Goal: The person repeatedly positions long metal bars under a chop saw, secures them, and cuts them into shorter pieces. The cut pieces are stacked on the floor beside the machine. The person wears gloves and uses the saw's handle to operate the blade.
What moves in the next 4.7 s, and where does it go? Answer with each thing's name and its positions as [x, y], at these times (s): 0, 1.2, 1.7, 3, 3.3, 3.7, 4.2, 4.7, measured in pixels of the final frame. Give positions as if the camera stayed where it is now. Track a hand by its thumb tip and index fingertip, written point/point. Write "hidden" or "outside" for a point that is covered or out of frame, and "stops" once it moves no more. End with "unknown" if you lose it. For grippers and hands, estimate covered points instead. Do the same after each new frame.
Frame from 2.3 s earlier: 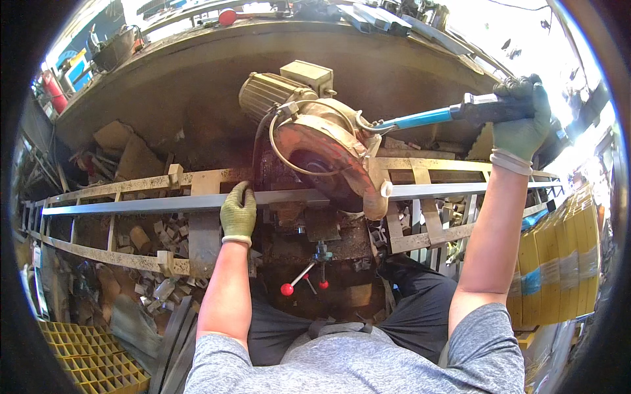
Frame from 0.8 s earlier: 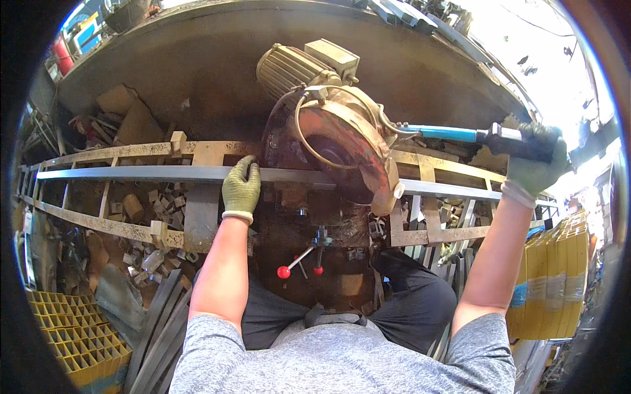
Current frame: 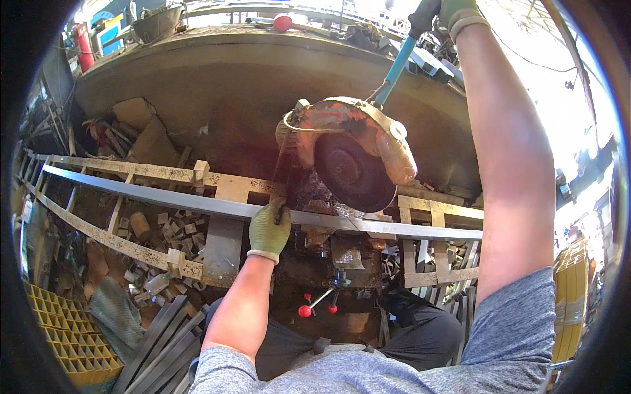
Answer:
mitered square metal tube piece: [177, 199] [177, 199] [177, 199] [224, 246] [195, 269] [172, 332] outside [159, 382]
left hand: [285, 208]/[282, 200] [343, 293]/[341, 297] [247, 239]/[247, 236] [177, 240]/[193, 236] [127, 326]/[134, 279] outside/[148, 390] outside/[176, 390] [148, 379]/[151, 376]
right hand: [431, 5]/[430, 8] [355, 302]/[353, 300] [379, 290]/[372, 280] [354, 269]/[355, 245] [338, 281]/[342, 250] [334, 290]/[336, 260] [328, 268]/[308, 255] [237, 336]/[209, 324]

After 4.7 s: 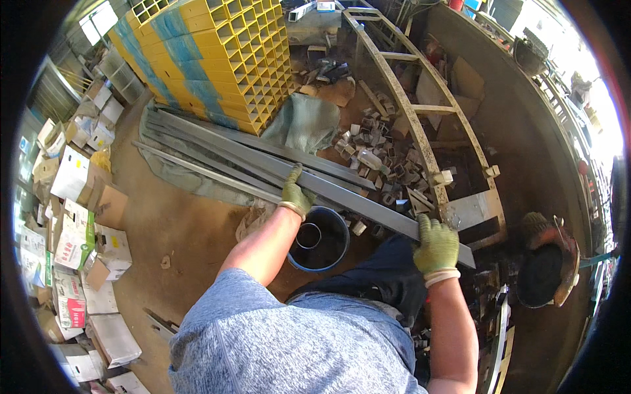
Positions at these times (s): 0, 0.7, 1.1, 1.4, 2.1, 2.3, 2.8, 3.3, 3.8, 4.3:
long square metal bar: [501, 340] [501, 340] [501, 340] [501, 340] [503, 381] [496, 376] [491, 382] [498, 355] [493, 311] [490, 289]
mitered square metal tube piece: [306, 179] [298, 162] [300, 161] [313, 171] hidden hidden hidden hidden hidden hidden
left hand: [299, 167]/[302, 170] [314, 154]/[319, 157] [319, 161]/[302, 168] [362, 171]/[360, 163] [500, 343]/[510, 335] [497, 343]/[502, 334] [486, 349]/[498, 344] [486, 243]/[497, 241] [473, 199]/[484, 195] [469, 186]/[480, 190]
right hand: [418, 245]/[423, 220] [414, 213]/[418, 191] [465, 297]/[472, 285] [478, 337]/[487, 333] [489, 369]/[486, 362] [487, 373]/[489, 366] [495, 378]/[482, 374] [489, 341]/[491, 335] [483, 337]/[487, 333] [478, 341]/[483, 336]

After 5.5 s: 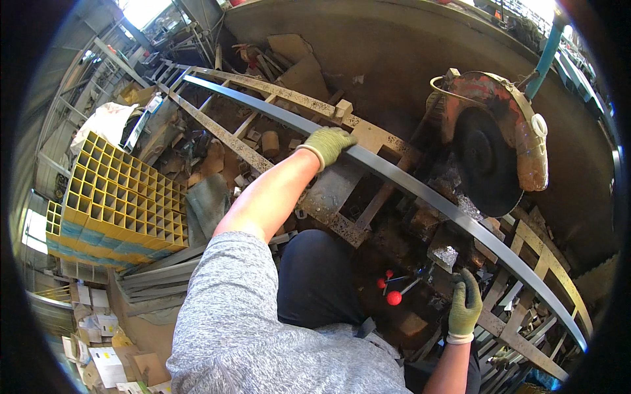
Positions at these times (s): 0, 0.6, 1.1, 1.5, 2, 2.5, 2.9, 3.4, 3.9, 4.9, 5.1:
chop saw head with blue handle: [495, 133] [495, 133] [495, 133] [495, 133] [495, 133] [495, 133] [495, 133] [495, 133] [494, 135] [497, 158] [500, 165]
vise handle with red knobs: [406, 287] [406, 287] [402, 285] [413, 283] [411, 279] [392, 271] [394, 269] [406, 276] [407, 280] [404, 279] [404, 276]
long square metal bar: [414, 187] [402, 181] [441, 209] [444, 205] stops
left hand: [332, 148]/[353, 141] [308, 130]/[325, 125] [389, 185]/[405, 168] [392, 181]/[404, 167] [390, 182]/[401, 166] [399, 265]/[392, 283] [395, 276]/[383, 275] [390, 287]/[385, 279] [397, 291]/[387, 290] stops
right hand: [460, 284]/[464, 271] [479, 282]/[481, 270] [400, 301]/[419, 277] [417, 313]/[432, 296] [413, 307]/[426, 293] [383, 301]/[416, 289] [374, 292]/[397, 275] [505, 273]/[500, 257] unknown

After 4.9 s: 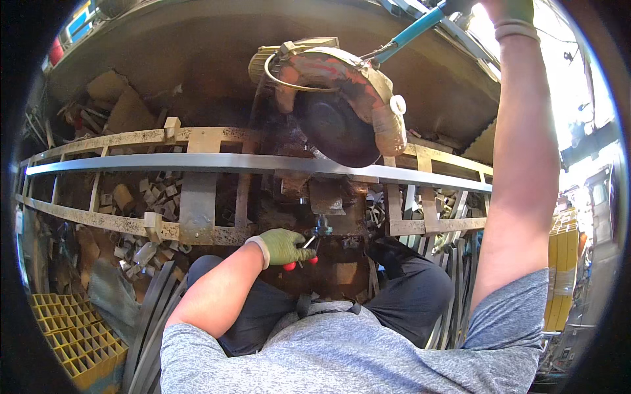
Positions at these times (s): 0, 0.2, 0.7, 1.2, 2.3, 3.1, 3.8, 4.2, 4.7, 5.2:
chop saw head with blue handle: [337, 100] [345, 107] [379, 116] [348, 113] [350, 115] [356, 106] [352, 107] [355, 103] [343, 113] [330, 85]
left hand: [314, 255]/[305, 254] [311, 257]/[302, 257] [306, 255]/[292, 255] [310, 256]/[299, 254] [309, 255]/[296, 254] stops
right hand: outside outside [529, 8]/[514, 12] outside/[513, 1] [497, 39]/[529, 37] [556, 94]/[548, 80] [558, 101]/[551, 86] [558, 103]/[552, 89] [558, 131]/[551, 125] outside

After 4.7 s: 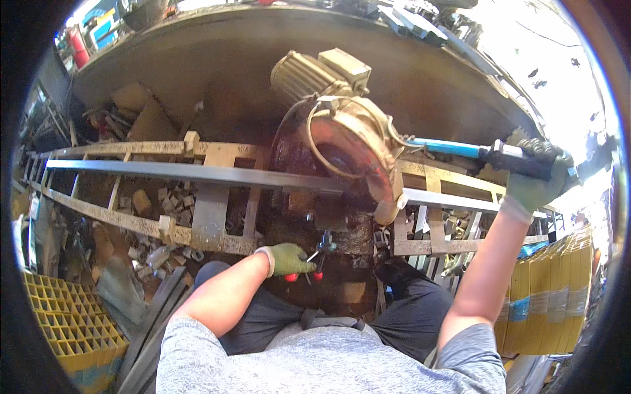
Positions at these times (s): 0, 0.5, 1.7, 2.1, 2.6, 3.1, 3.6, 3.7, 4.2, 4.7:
chop saw head with blue handle: [350, 146] [338, 119] [330, 109] stops
vise handle with red knobs: [314, 256] [315, 256] [315, 255] [315, 251] [296, 270] [313, 264] stops
mitered square metal tube piece: hidden hidden [207, 177] [207, 177] [207, 177] [200, 173] [198, 200] [203, 202] [223, 209] [192, 307]
left hand: [315, 270]/[300, 270] [319, 270]/[303, 272] [310, 262]/[302, 259] [304, 261]/[295, 257] [345, 264]/[360, 269] [241, 171]/[243, 179] [240, 195]/[248, 197] [216, 193]/[228, 194] [153, 197]/[168, 187] [101, 319]/[94, 262]
right hand: [562, 159]/[555, 153] outside [311, 271]/[316, 259] [320, 261]/[324, 259] [300, 263]/[297, 239] [361, 270]/[355, 258] [300, 232]/[295, 203] [295, 221]/[289, 194] [321, 221]/[315, 193] [302, 240]/[298, 209]

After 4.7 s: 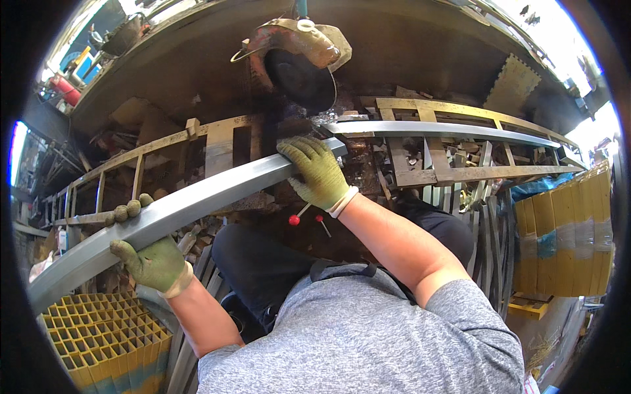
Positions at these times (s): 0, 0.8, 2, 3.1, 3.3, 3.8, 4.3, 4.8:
long square metal bar: [449, 129] [449, 129] [449, 129] [454, 138] [455, 137] [509, 244] [490, 283] [482, 257]
mitered square metal tube piece: [177, 210] [161, 361] [190, 321] hidden hidden hidden hidden hidden
left hand: [116, 253]/[113, 214] [170, 321]/[169, 311] [178, 325]/[187, 320] [189, 227]/[189, 213] [197, 228]/[198, 211] [231, 215]/[237, 195] [272, 206]/[281, 188] [281, 212]/[287, 196]
right hand: [294, 177]/[281, 146] [258, 197]/[233, 189] [200, 268]/[186, 257] [416, 129]/[413, 137] [443, 134]/[436, 134] [511, 232]/[504, 236] [423, 338]/[430, 336] [445, 276]/[456, 280]

